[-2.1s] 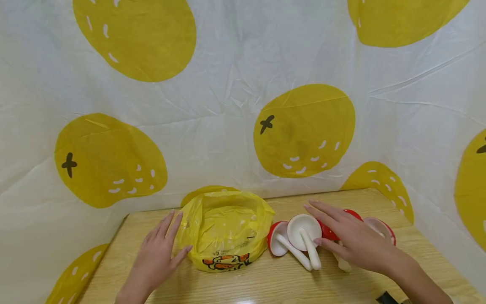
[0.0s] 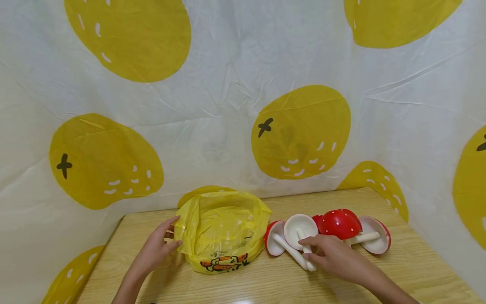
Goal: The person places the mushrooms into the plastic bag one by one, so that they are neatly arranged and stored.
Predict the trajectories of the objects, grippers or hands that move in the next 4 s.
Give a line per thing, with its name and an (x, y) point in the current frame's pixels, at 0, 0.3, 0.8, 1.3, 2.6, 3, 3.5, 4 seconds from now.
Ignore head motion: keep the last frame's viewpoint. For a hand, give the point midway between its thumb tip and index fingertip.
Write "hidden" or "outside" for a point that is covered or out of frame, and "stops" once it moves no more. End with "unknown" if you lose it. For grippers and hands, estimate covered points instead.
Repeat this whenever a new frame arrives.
red-capped toy mushroom with white stem: (302, 236) (302, 235) (301, 228) (300, 224) (301, 208) (300, 206) (296, 205) (291, 205)
right hand: (306, 254) (306, 252) (307, 245) (307, 241) (309, 223) (308, 221) (303, 221) (296, 220)

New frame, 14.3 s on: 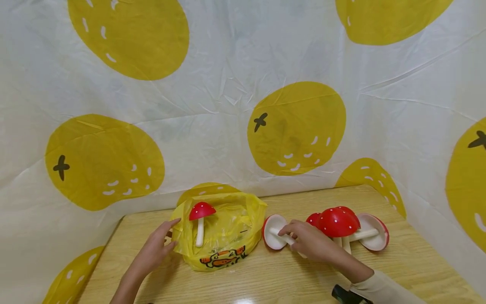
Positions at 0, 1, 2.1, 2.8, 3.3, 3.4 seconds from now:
red-capped toy mushroom with white stem: (278, 234) (281, 234) (278, 231) (272, 218) (257, 211) (253, 209)
right hand: (290, 244) (289, 246) (285, 242) (281, 230) (263, 222) (261, 221)

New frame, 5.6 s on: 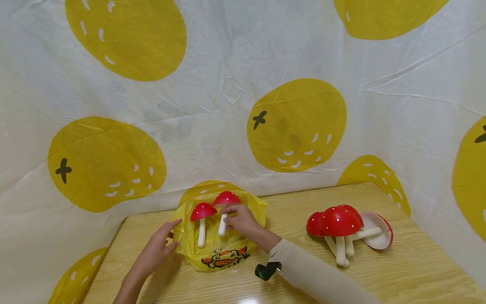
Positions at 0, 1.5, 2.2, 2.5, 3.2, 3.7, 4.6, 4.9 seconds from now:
right hand: (227, 218) (234, 224) (231, 225) (231, 226) (226, 226) (226, 229) (254, 228) (268, 227)

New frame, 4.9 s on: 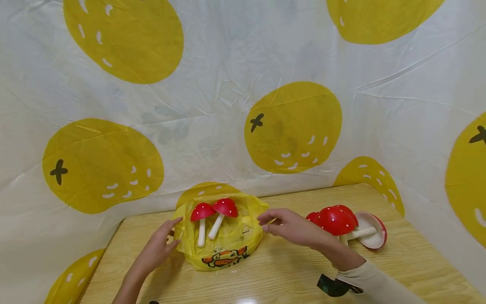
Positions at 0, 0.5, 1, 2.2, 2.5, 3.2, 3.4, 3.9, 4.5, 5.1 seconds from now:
red-capped toy mushroom with white stem: (336, 229) (336, 229) (336, 229) (336, 229) (336, 229) (334, 221) (335, 215) (329, 215) (312, 206) (290, 206)
right hand: (264, 227) (287, 225) (305, 229) (347, 254) (345, 256) (344, 248) (345, 242) (344, 233) (326, 223) (298, 223)

